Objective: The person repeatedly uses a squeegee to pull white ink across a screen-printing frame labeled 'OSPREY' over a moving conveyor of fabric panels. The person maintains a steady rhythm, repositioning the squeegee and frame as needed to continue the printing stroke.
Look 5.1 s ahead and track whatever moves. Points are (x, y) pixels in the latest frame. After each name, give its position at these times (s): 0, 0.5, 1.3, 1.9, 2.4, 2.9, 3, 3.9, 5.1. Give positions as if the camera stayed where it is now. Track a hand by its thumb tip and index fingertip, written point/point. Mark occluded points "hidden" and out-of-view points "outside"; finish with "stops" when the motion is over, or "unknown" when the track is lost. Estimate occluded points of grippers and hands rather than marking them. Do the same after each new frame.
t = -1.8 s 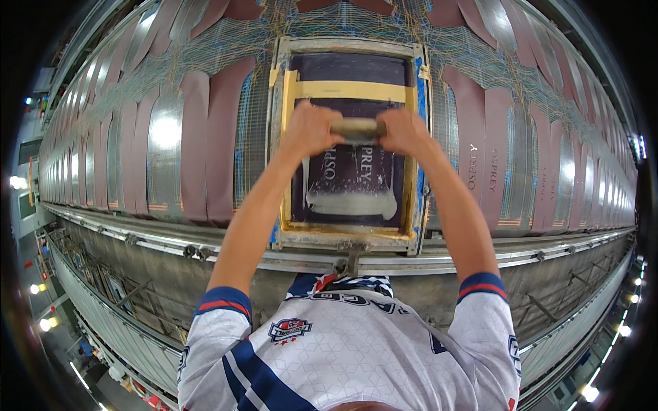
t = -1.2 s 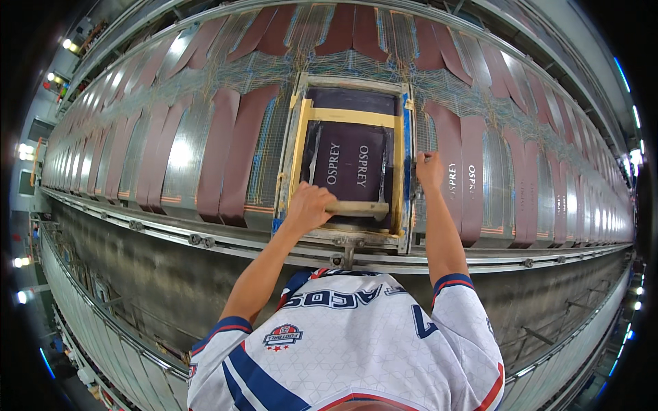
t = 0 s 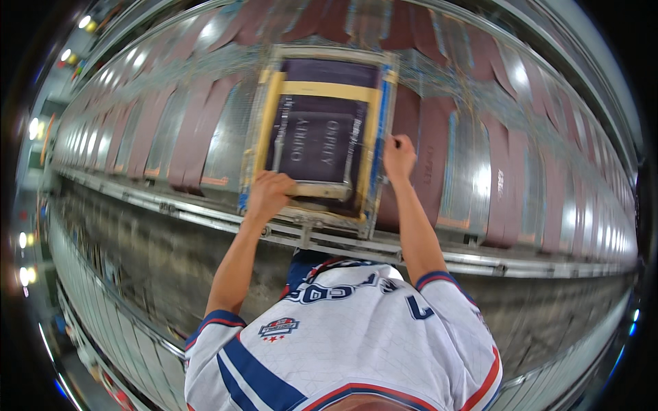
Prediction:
wooden-handled squeegee: (311, 190) (306, 190) (346, 161) (357, 143) (358, 190) (355, 172) (358, 143) (360, 185) (358, 200)
OSPREY screen-printing frame: (320, 139) (321, 133) (340, 156) (340, 156) (340, 156) (340, 156) (340, 156) (340, 156) (357, 147)
left hand: (289, 195)/(293, 186) (292, 195)/(290, 183) (332, 169)/(328, 157) (342, 152)/(339, 138) (342, 197)/(338, 186) (338, 180)/(337, 165) (341, 155)/(340, 140) (345, 189)/(345, 181) (339, 205)/(344, 197)
right hand: (392, 137)/(394, 141) (385, 137)/(386, 148) (361, 175)/(371, 167) (368, 160)/(377, 148) (373, 204)/(382, 195) (367, 184)/(376, 175) (371, 160)/(380, 149) (377, 177)/(383, 169) (436, 147)/(436, 154)

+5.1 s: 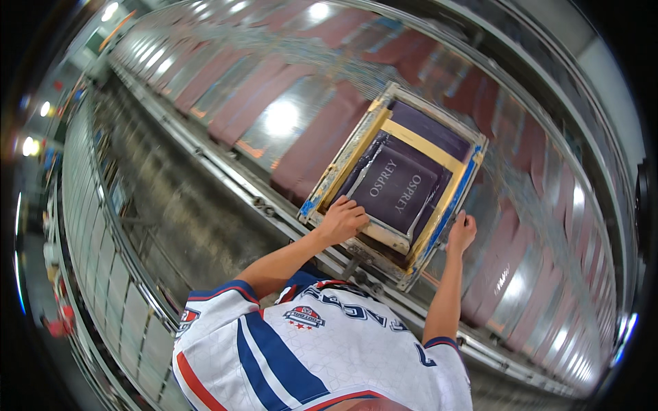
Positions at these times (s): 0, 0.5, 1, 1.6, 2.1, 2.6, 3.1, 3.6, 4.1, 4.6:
wooden-handled squeegee: (375, 231) (389, 203) (427, 201) (400, 238) (441, 170) (405, 227) (429, 188) (438, 171) (384, 265) (421, 215)
OSPREY screen-printing frame: (396, 183) (397, 174) (402, 206) stops
left hand: (357, 228)/(363, 222) (374, 205)/(375, 195) (409, 203)/(408, 192) (382, 237)/(385, 227) (426, 173)/(427, 158) (388, 227)/(391, 216) (412, 188)/(415, 176) (422, 175)/(423, 162) (363, 260)/(367, 251) (403, 215)/(403, 206)
right hand: (463, 211)/(459, 218) (454, 200)/(452, 207) (475, 206)/(476, 206) (410, 255)/(417, 246) (446, 187)/(456, 180) (413, 246)/(420, 238) (434, 208)/(444, 198) (441, 190)/(450, 184) (444, 237)/(452, 235) (475, 244)/(475, 249)

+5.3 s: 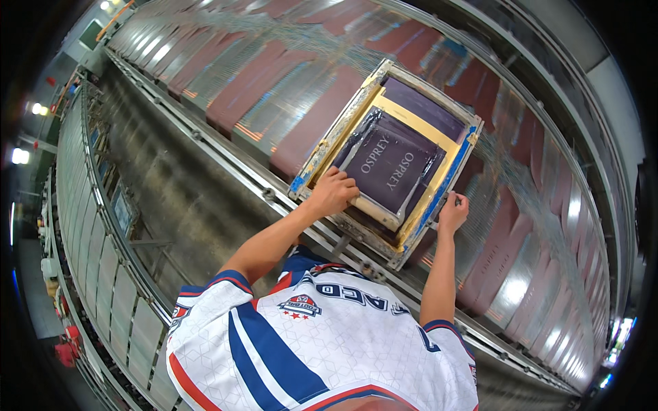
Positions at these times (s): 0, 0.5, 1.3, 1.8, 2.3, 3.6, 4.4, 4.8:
wooden-handled squeegee: (366, 207) (377, 192) (419, 108) (390, 154) (417, 120) (396, 141) (390, 149) (387, 149)
OSPREY screen-printing frame: (389, 162) (394, 157) (394, 145) stops
left hand: (347, 199)/(353, 194) (358, 191)/(359, 180) (405, 110)/(404, 100) (373, 154)/(372, 143) (401, 122)/(400, 112) (382, 141)/(380, 131) (373, 149)/(373, 138) (369, 142)/(370, 139)
right hand: (452, 192)/(453, 196) (459, 184)/(458, 189) (424, 123)/(431, 120) (400, 170)/(405, 162) (421, 136)/(428, 134) (405, 156)/(411, 151) (455, 171)/(456, 178) (458, 165)/(460, 171)

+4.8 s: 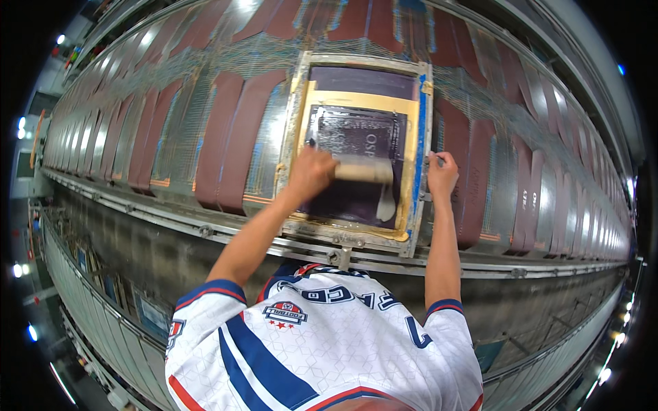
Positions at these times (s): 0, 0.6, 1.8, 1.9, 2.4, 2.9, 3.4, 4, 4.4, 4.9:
wooden-handled squeegee: (354, 171) (439, 226) (437, 178) (435, 180) (444, 183) (437, 200) (469, 209) (476, 210) (488, 213) (474, 210)
OSPREY screen-printing frame: (359, 151) (445, 174) (452, 178) (452, 181) (457, 181) (462, 187) (465, 187) (465, 182) stops
left hand: (332, 170)/(333, 167) (424, 228)/(430, 224) (437, 196)/(427, 191) (436, 197)/(426, 193) (444, 201)/(433, 196) (436, 218)/(429, 214) (470, 223)/(463, 222) (467, 198)/(474, 197) (485, 201)/(491, 206) (475, 203)/(476, 205)
right hand: (430, 153)/(434, 157) (495, 191)/(495, 193) (497, 179)/(496, 181) (497, 179)/(496, 181) (502, 182)/(500, 182) (505, 187)/(503, 186) (503, 186)/(502, 185) (502, 181)/(500, 181) (503, 181)/(500, 182) (505, 188)/(503, 189)

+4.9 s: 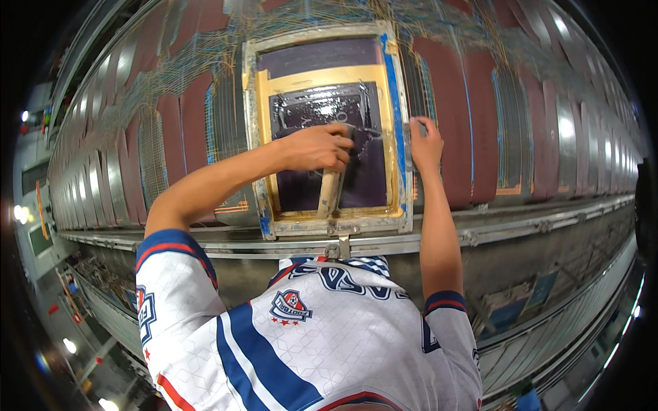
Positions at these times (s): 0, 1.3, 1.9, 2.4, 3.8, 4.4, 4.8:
wooden-handled squeegee: (333, 175) (348, 184) (337, 97) (347, 191) (359, 191) (223, 193) (233, 223)
OSPREY screen-printing frame: (326, 132) (329, 135) (329, 135) (329, 135) (350, 137) (215, 157) (219, 155)
left hand: (330, 164)/(336, 166) (326, 191)/(323, 181) (317, 113)/(310, 103) (324, 201)/(322, 191) (344, 194)/(342, 189) (216, 204)/(210, 197) (218, 230)/(216, 221)
right hand: (411, 119)/(414, 119) (374, 186)/(371, 173) (362, 107)/(364, 93) (375, 194)/(372, 181) (436, 112)/(439, 115) (289, 117)/(296, 116) (295, 124)/(303, 124)

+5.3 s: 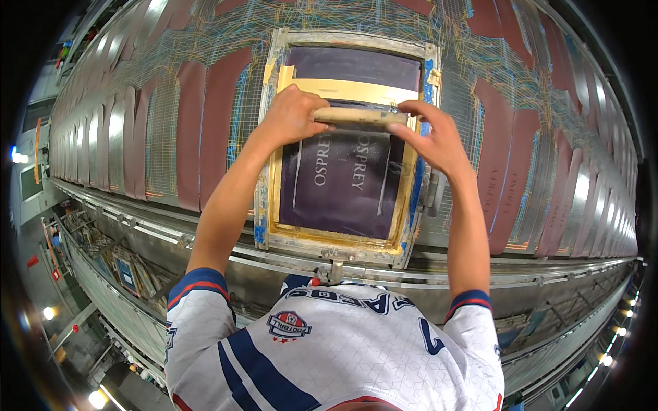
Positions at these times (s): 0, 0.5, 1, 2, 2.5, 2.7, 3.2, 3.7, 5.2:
wooden-handled squeegee: (357, 117) (356, 143) (360, 122) (352, 197) (365, 89) (366, 95) (350, 200) (361, 213) (306, 78)
OSPREY screen-printing frame: (347, 147) (347, 147) (347, 147) (347, 147) (347, 147) (347, 147) (347, 147) (360, 149) (299, 122)
left hand: (330, 129)/(325, 113) (331, 151)/(334, 138) (338, 134)/(339, 117) (325, 204)/(326, 189) (347, 105)/(338, 88) (347, 111)/(339, 93) (327, 207)/(333, 191) (330, 220)/(337, 206) (287, 91)/(282, 77)
right hand: (399, 126)/(406, 110) (380, 158)/(386, 145) (384, 139)/(390, 128) (372, 207)/(378, 196) (387, 108)/(395, 97) (385, 114)/(393, 104) (384, 192)/(396, 175) (462, 151)/(463, 155) (321, 94)/(336, 79)

